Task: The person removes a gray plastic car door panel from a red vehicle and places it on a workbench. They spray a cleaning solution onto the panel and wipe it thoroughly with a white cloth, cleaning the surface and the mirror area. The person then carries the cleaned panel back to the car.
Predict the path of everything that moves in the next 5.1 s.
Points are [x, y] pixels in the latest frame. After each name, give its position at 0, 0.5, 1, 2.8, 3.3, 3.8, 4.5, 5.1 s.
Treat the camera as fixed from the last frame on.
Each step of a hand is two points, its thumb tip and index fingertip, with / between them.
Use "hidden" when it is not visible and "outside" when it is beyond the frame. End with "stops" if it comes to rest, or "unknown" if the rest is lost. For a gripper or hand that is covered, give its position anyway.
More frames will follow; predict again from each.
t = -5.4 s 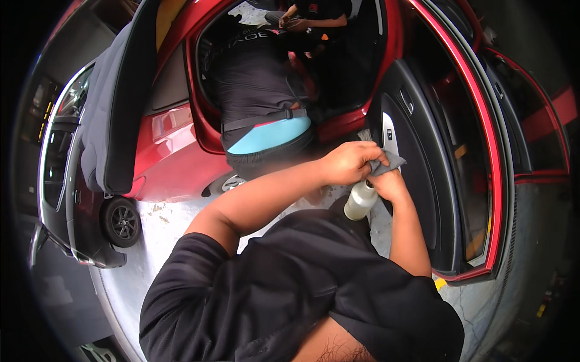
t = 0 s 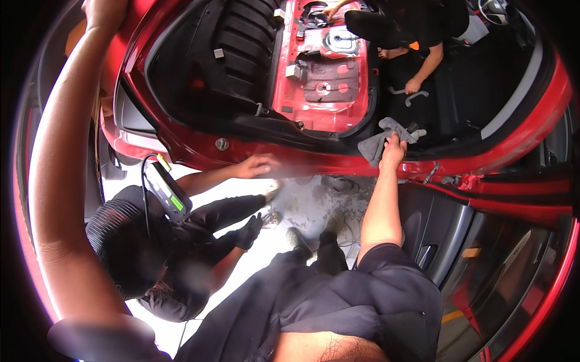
gray cloth: [381, 141] [363, 118] [326, 92] [393, 81] stops
right hand: [394, 132]/[395, 129] [373, 110]/[373, 109] [324, 84]/[330, 83] unknown

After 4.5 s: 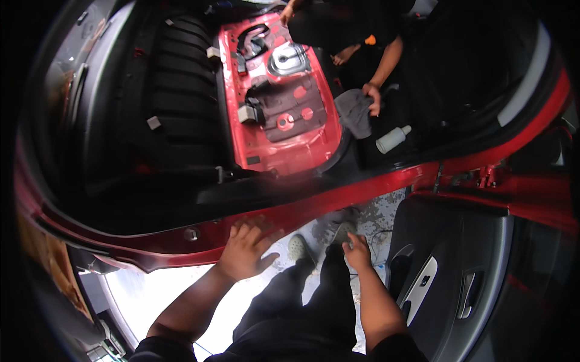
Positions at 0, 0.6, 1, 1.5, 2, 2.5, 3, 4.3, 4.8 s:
left hand: [276, 256]/[280, 233] [288, 295]/[283, 280] [266, 319]/[263, 315] unknown
right hand: [344, 244]/[350, 232] [365, 201]/[373, 193] [357, 233]/[363, 224] [349, 284]/[355, 278] [337, 278]/[344, 271] [369, 261]/[375, 250] [362, 225]/[367, 210] [353, 278]/[359, 271] [336, 266]/[344, 258]

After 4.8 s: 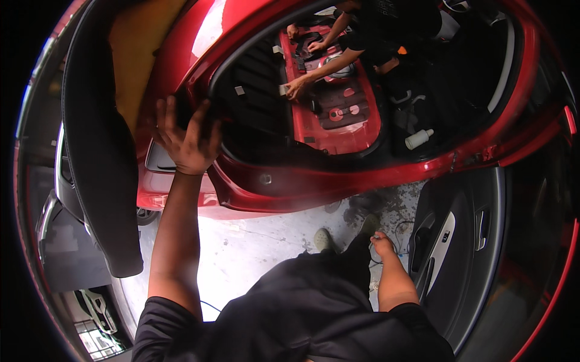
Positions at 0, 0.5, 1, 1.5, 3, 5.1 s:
right hand: [370, 238]/[375, 233] [369, 230]/[374, 225] [365, 235]/[372, 228] [359, 244]/[366, 235] [360, 245]/[366, 231] unknown

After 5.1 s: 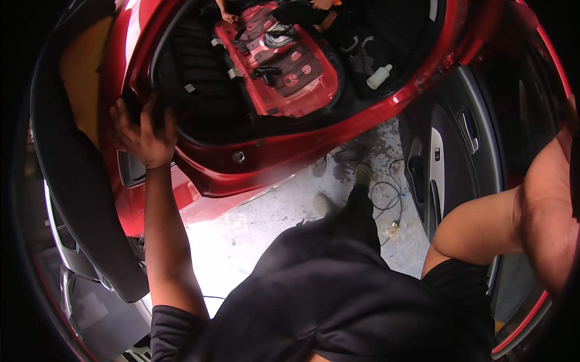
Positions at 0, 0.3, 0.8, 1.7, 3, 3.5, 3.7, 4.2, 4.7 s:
pair of gray sun visor panels: hidden hidden [107, 84] [107, 84] hidden [100, 93] [97, 100] [105, 97] [138, 70]
left hand: [169, 107]/[154, 93] [165, 108]/[150, 94] [129, 107]/[102, 95] [125, 171]/[104, 170] [148, 40]/[126, 36] [102, 104]/[91, 116] [92, 108]/[89, 122] [101, 95]/[98, 104] [126, 74]/[121, 79]

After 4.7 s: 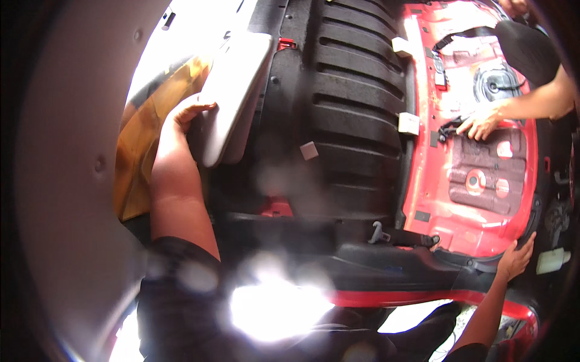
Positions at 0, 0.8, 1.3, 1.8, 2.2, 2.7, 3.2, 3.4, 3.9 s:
pair of gray sun visor panels: [234, 97] [494, 297] outside outside outside outside hidden hidden hidden
left hand: [210, 107]/[213, 100] [455, 306]/[491, 266] outside outside outside outside unknown
right hand: [520, 240]/[535, 231] [460, 341]/[492, 321] outside outside outside outside outside unknown

